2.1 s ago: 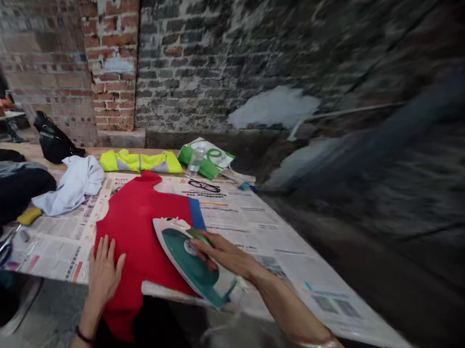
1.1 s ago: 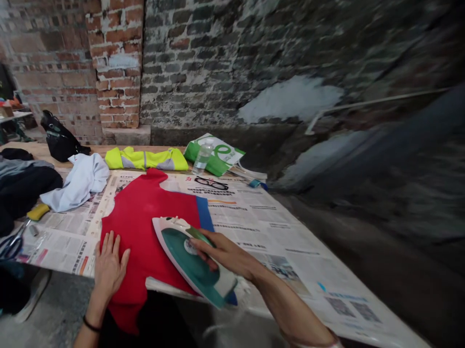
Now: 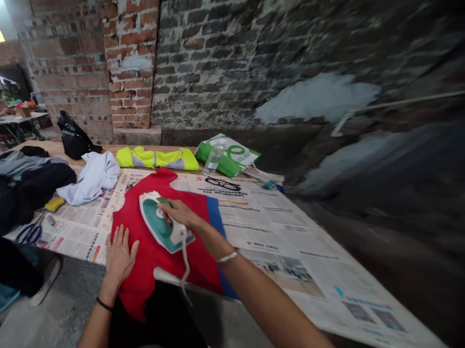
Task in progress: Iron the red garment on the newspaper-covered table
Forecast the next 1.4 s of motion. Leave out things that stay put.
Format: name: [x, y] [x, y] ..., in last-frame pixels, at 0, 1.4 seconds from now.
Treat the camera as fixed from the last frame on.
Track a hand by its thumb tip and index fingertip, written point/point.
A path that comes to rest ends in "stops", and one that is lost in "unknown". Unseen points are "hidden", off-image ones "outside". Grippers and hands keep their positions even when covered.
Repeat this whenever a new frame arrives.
teal and white clothes iron: [164, 222] [176, 245]
left hand: [134, 241]/[128, 229] [128, 232]/[115, 218]
right hand: [154, 205]/[163, 214] [162, 230]/[175, 237]

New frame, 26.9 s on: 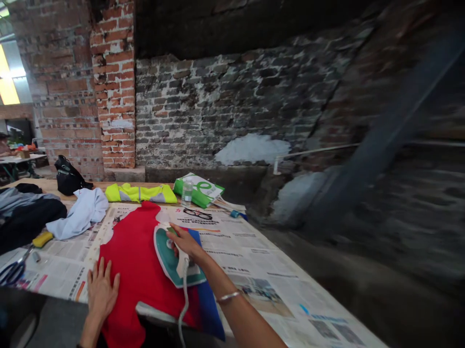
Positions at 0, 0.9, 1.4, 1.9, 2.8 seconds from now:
teal and white clothes iron: [175, 257] [174, 243] hidden hidden [184, 247]

